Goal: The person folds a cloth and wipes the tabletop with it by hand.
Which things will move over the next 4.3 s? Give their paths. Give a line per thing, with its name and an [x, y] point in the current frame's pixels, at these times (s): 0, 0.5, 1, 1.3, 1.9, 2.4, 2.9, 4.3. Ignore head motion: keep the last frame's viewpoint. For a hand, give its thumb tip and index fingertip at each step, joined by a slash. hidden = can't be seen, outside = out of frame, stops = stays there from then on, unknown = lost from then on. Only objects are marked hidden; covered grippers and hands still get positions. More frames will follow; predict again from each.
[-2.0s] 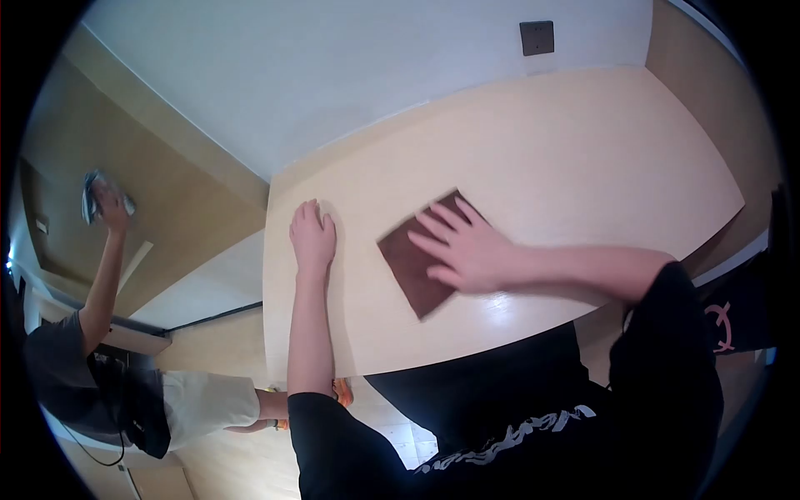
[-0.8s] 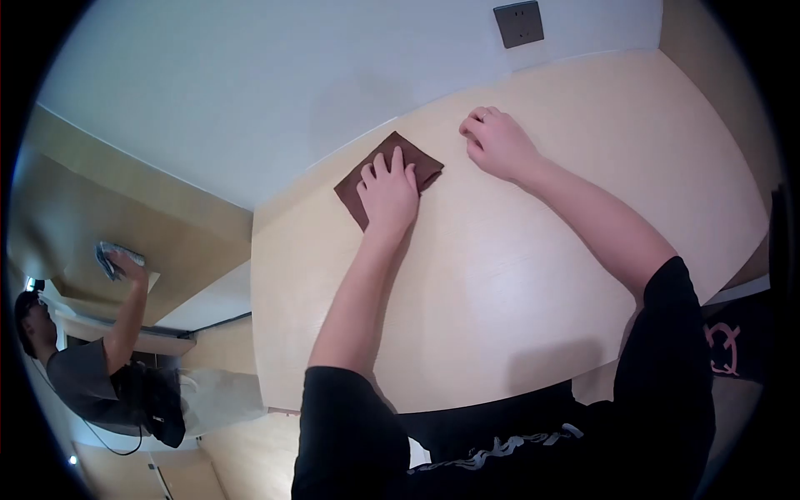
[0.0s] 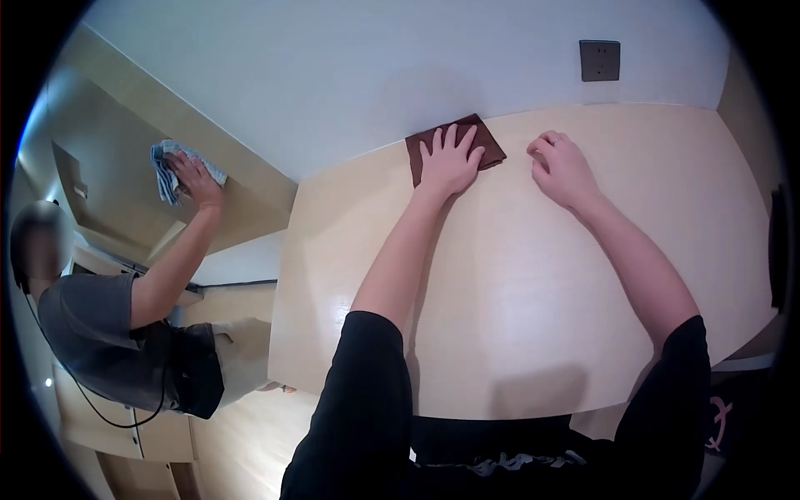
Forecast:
folded brown cloth: [452, 150] [452, 255] [443, 358] [445, 324] [468, 155] [461, 151] [462, 171] [450, 180]
left hand: [480, 150]/[469, 125] [482, 278]/[492, 229] [477, 400]/[471, 345] [482, 352]/[487, 293] [500, 141]/[481, 120] [495, 140]/[476, 120] [500, 167]/[486, 138] [485, 181]/[467, 150]
right hand: [539, 161]/[537, 154] [534, 135]/[530, 128] [529, 133]/[526, 126] [528, 131]/[525, 125] [539, 149]/[536, 141] [538, 155]/[534, 147] [542, 105]/[538, 99] [545, 117]/[540, 110]

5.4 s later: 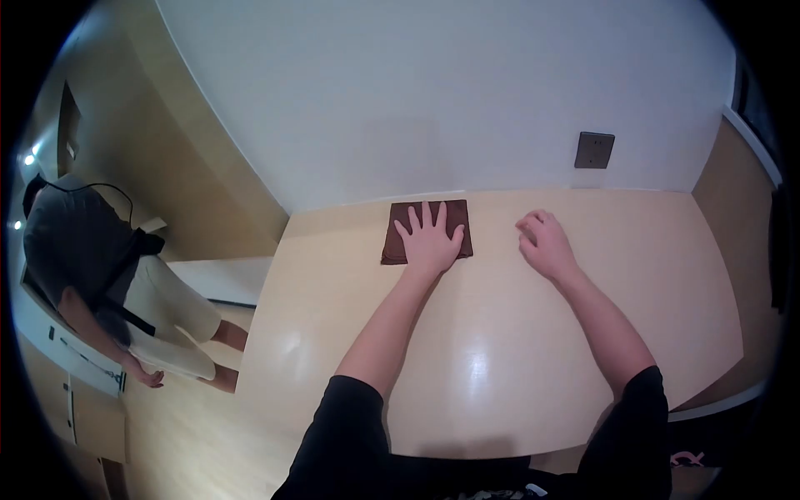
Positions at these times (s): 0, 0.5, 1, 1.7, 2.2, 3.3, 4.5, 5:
folded brown cloth: hidden [426, 232] [422, 224] [424, 235] [423, 234] [412, 145] [410, 229] [405, 167]
right hand: [526, 236]/[524, 229] [523, 217]/[521, 210] [523, 248]/[522, 240] [511, 147]/[507, 143] [504, 139]/[502, 136] stops

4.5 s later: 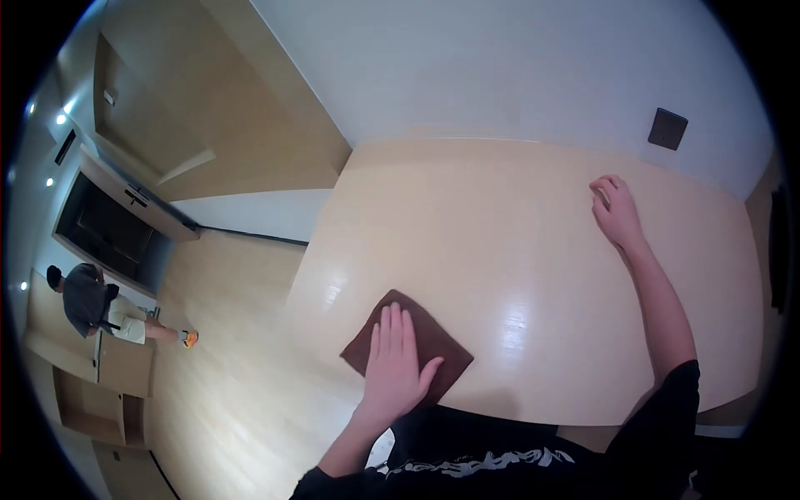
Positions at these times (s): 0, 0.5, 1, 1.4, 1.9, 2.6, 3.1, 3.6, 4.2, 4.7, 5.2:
folded brown cloth: [406, 352] [440, 202] [440, 167] [400, 302] [369, 352] [371, 221] [373, 165] [352, 182] [295, 301] [330, 202] [351, 155]
left hand: [437, 358]/[404, 313] [467, 190]/[430, 169] [464, 155]/[431, 140] [425, 302]/[404, 260] [390, 352]/[369, 313] unknown
right hand: [601, 197]/[597, 187] [600, 197]/[596, 187] [598, 197]/[596, 189] [596, 197]/[594, 188] [597, 198]/[594, 187] [598, 199]/[593, 189] [594, 201]/[586, 189] [564, 175]/[560, 168] [566, 175]/[561, 167] [549, 167]/[546, 160] [558, 168]/[554, 158]

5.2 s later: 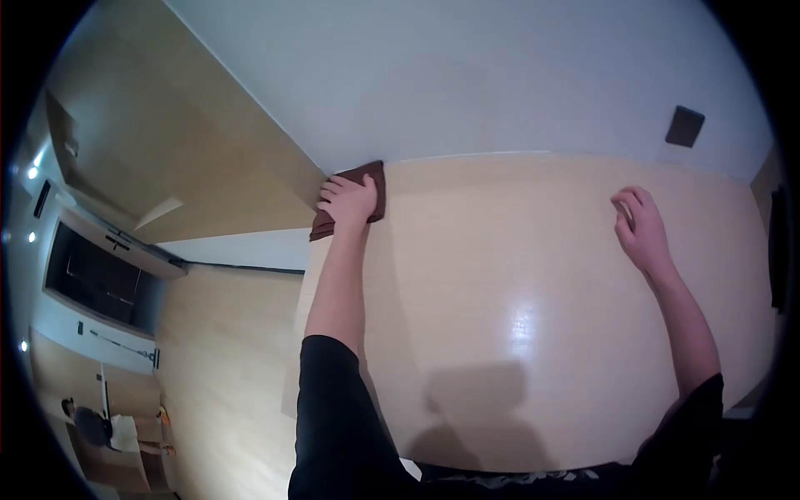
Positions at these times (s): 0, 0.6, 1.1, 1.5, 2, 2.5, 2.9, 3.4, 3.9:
folded brown cloth: [350, 197] [375, 204] [393, 392] [395, 440] [402, 352] [434, 190] [444, 185] [467, 334] [442, 433]
left hand: [368, 175]/[331, 179] [401, 184]/[359, 173] [430, 383]/[384, 349] [426, 446]/[386, 417] [442, 353]/[397, 306] [466, 167]/[414, 161] [477, 168]/[427, 158] [510, 341]/[475, 291] [461, 454]/[453, 422]
right hand: [626, 215]/[621, 203] [626, 221]/[622, 208] [621, 219]/[617, 204] [623, 220]/[619, 204] [625, 218]/[621, 200] [624, 217]/[630, 183] [622, 217]/[627, 186] stops

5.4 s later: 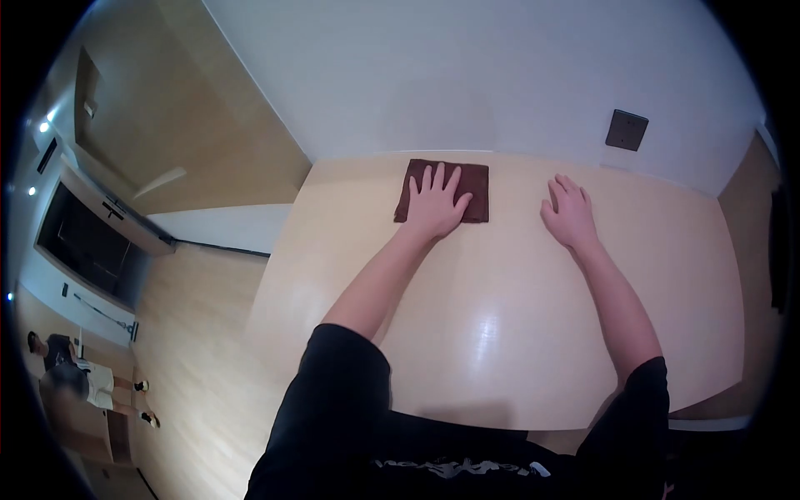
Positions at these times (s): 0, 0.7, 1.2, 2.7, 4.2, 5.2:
folded brown cloth: [444, 192] [403, 374] [474, 261] [442, 372] [474, 179] [397, 369]
left hand: [468, 196]/[454, 167] [426, 397]/[422, 352] [492, 284]/[500, 243] [463, 401]/[469, 356] [501, 182]/[487, 159] [423, 399]/[415, 354]

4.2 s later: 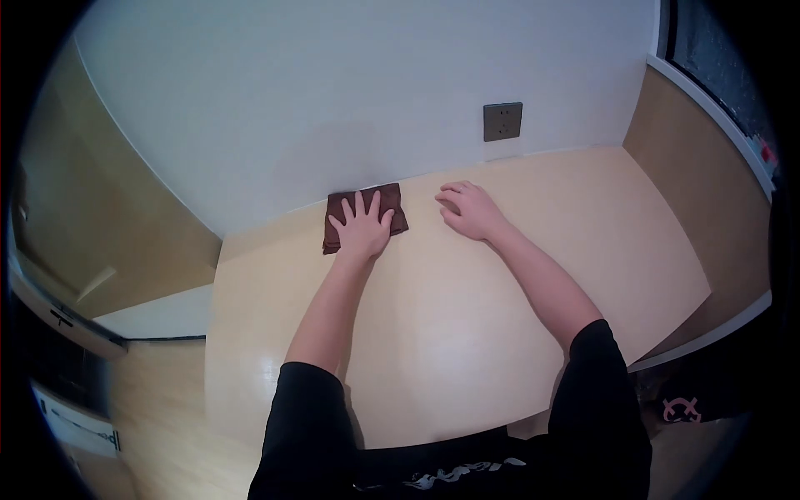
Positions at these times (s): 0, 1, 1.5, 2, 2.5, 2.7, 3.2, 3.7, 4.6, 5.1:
folded brown cloth: [365, 216] [339, 413] [336, 366] [335, 244] [333, 225] [334, 235] [330, 372] [330, 419] [319, 340] [312, 354]
left hand: [390, 212]/[373, 193] [375, 433]/[351, 395] [366, 378]/[343, 335] [362, 233]/[336, 212] [356, 210]/[335, 196] [358, 225]/[341, 205] [359, 393]/[345, 351] [366, 435]/[336, 399] [339, 309]/[330, 279] [313, 375]/[294, 343]
right hand: [446, 211]/[443, 199] [434, 230]/[437, 191] stops

